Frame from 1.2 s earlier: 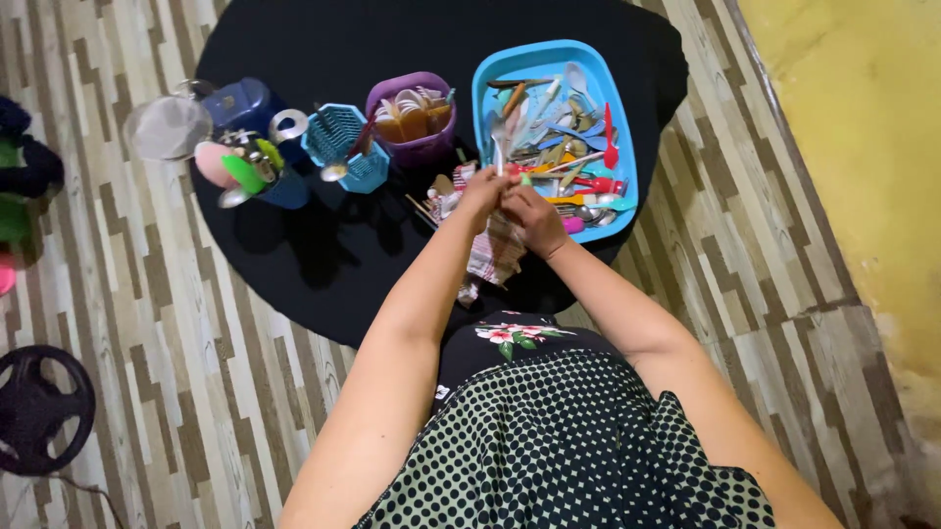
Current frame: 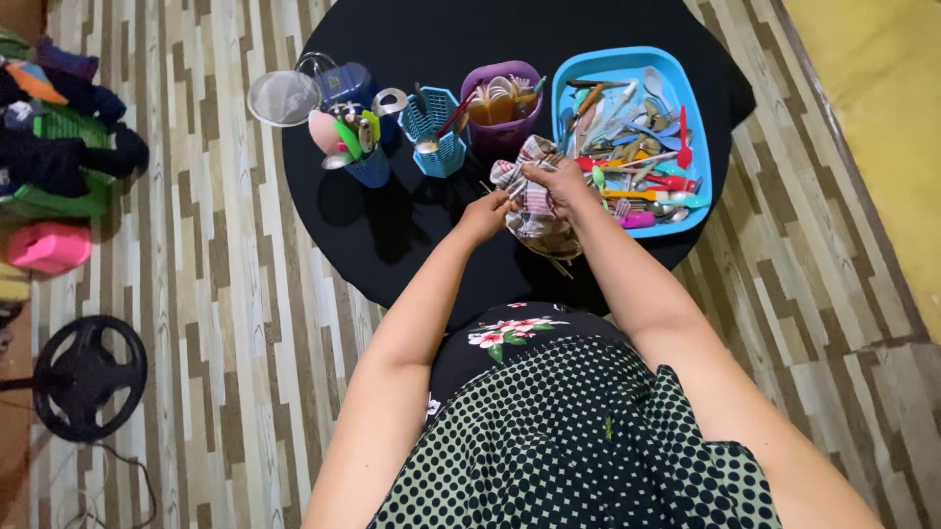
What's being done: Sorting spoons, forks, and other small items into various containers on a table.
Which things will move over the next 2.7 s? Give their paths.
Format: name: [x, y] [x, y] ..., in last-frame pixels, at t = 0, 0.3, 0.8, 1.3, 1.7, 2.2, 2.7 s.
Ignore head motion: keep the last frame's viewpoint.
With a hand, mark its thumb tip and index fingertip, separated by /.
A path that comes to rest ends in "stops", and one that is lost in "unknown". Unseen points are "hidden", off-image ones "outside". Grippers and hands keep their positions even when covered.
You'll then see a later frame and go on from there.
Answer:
pink and white checkered cloth: [535, 198] [540, 199] [522, 184] [509, 190] [493, 204] [483, 205] [500, 225]
metal spoon: [512, 187] [518, 188] hidden hidden hidden [464, 165] [425, 140]
left hand: [513, 202]/[517, 201] [506, 206]/[510, 204] [494, 187]/[504, 196] [479, 166]/[478, 162] [484, 140]/[487, 139] [446, 134]/[449, 134] [393, 111]/[392, 106]
right hand: [513, 172]/[524, 162] [522, 168]/[534, 163] [524, 159]/[523, 152] [516, 172]/[517, 170] [494, 191]/[495, 188] [483, 195]/[479, 192] [498, 216]/[491, 197]

